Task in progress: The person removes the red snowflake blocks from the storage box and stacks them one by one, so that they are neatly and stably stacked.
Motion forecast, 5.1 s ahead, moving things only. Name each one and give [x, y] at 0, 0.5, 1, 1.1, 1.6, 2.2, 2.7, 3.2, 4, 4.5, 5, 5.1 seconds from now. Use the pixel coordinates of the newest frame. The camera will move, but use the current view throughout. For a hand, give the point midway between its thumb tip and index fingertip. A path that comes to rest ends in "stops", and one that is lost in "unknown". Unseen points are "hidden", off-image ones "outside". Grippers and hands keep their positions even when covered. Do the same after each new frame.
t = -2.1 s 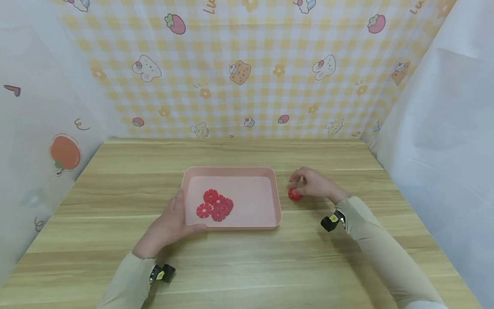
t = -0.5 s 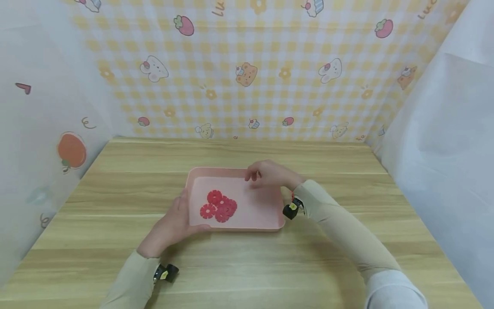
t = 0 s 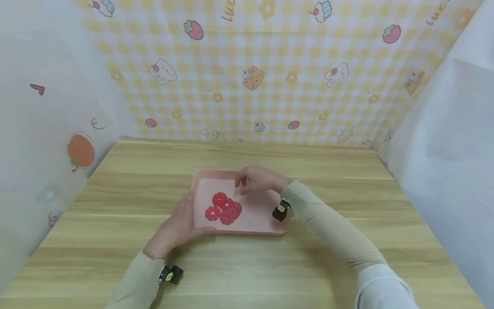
red snowflake block: [219, 199] [219, 199] [219, 199] [219, 199] [219, 199] [224, 193] [232, 189] [253, 184] [288, 182] [304, 193] [306, 197] [305, 197]
right hand: [234, 191] [221, 197] [214, 202] [214, 202] [214, 202] [219, 198] [228, 193] [249, 188] [285, 185] [301, 194] [302, 200] [302, 200]

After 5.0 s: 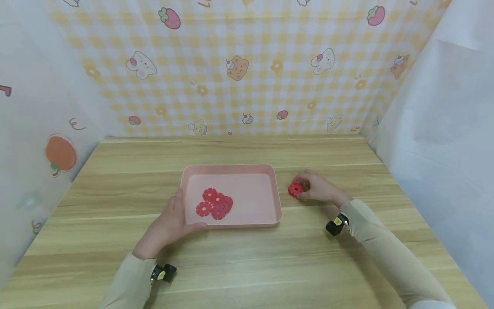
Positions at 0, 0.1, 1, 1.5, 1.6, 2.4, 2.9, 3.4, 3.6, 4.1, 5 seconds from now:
red snowflake block: [221, 208] [221, 208] [221, 208] [221, 208] [221, 208] [221, 208] [221, 208] [221, 208] [221, 208] [223, 203] [225, 195]
right hand: [293, 192] [293, 192] [291, 191] [288, 186] [286, 185] [261, 179] [241, 179] [225, 195] [222, 198] [221, 203] [220, 198]

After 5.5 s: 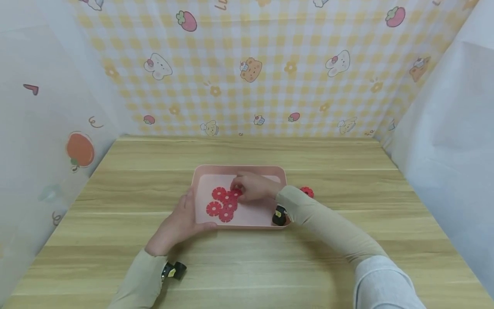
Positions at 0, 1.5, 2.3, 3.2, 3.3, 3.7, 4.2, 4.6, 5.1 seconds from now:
red snowflake block: [235, 195] [261, 184] [297, 185] [306, 190] stops
right hand: [231, 197] [256, 187] [292, 187] [302, 194] [302, 194] [303, 194] [303, 194] [303, 192] [303, 188]

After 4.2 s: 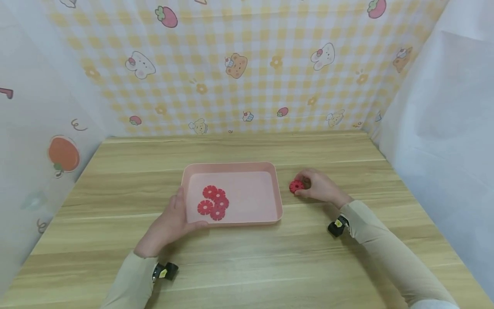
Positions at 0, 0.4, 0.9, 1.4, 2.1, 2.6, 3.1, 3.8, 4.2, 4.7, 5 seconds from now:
right hand: [293, 189] [293, 187] [293, 183] [292, 179] [283, 176] [271, 178] [262, 175] [238, 180] [220, 187] [205, 192] [202, 196]

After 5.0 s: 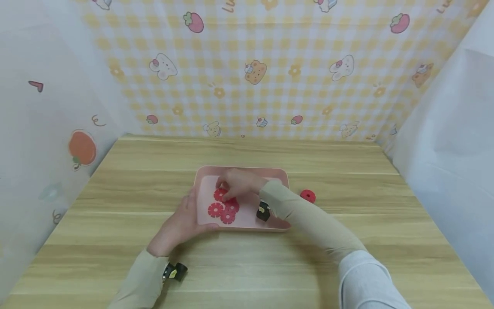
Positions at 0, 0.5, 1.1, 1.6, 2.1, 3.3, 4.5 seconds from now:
red snowflake block: [221, 195] [221, 195] [226, 194] [236, 187] [257, 181] [308, 188] [310, 195]
right hand: [215, 197] [216, 199] [222, 198] [233, 192] [252, 184] [304, 191] [307, 194]

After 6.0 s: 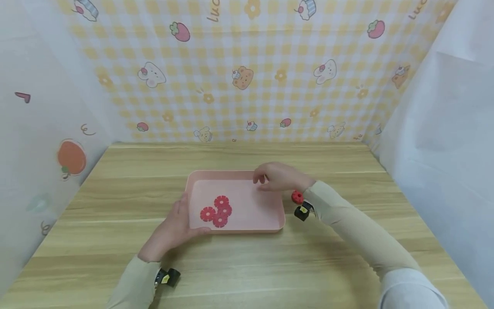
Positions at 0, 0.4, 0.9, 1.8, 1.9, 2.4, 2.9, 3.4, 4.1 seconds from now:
red snowflake block: [222, 202] [222, 202] [222, 202] [221, 198] [222, 198] [222, 198] [223, 196] [229, 183] [251, 177]
right hand: [254, 187] [234, 190] [221, 201] [218, 199] [218, 199] [219, 201] [220, 200] [226, 185] [249, 180]

